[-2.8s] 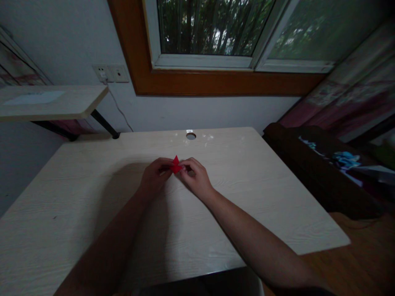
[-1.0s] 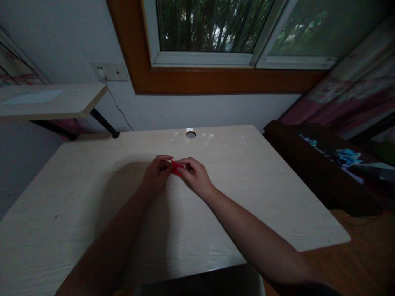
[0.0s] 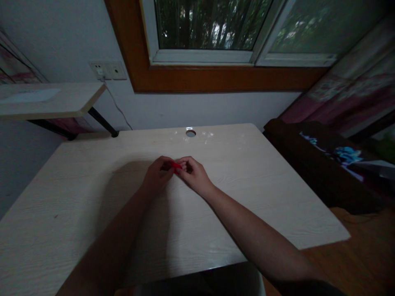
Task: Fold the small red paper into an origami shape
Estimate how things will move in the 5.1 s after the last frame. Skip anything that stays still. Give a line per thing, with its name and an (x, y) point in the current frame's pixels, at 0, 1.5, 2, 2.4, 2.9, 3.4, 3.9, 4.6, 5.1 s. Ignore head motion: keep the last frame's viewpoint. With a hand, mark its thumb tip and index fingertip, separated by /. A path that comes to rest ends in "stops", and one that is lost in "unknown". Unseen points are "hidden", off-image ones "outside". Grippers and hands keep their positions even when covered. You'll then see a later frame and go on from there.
left hand: (174, 169)/(173, 164) (173, 169)/(173, 158) (171, 166)/(172, 161) (171, 165)/(172, 163) (172, 166)/(171, 162) (175, 169)/(174, 161) (173, 166)/(177, 156) (175, 167)/(178, 161) (174, 165)/(176, 162)

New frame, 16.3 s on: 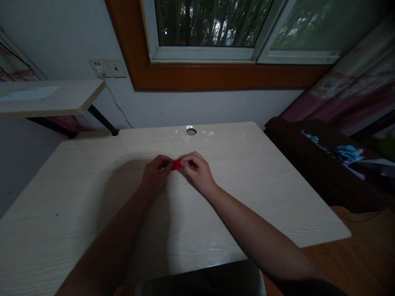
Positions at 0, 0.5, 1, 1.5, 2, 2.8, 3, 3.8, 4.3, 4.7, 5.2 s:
left hand: (172, 164)/(172, 162) (175, 165)/(175, 165) (175, 166)/(176, 168) (177, 168)/(178, 169) (172, 161)/(172, 162) (176, 167)/(177, 161) (175, 168)/(177, 165) (175, 166)/(173, 166) stops

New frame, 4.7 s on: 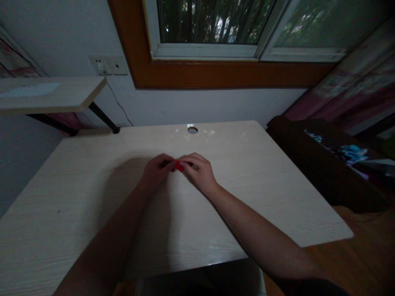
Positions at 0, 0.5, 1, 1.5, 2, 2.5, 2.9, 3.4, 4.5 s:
right hand: (182, 163)/(177, 163) (181, 164)/(177, 163) (181, 164)/(178, 163) (181, 164)/(177, 164) (181, 164)/(178, 164) (181, 165)/(179, 165) (181, 165)/(179, 166) (181, 164)/(179, 164) (184, 161)/(190, 151)

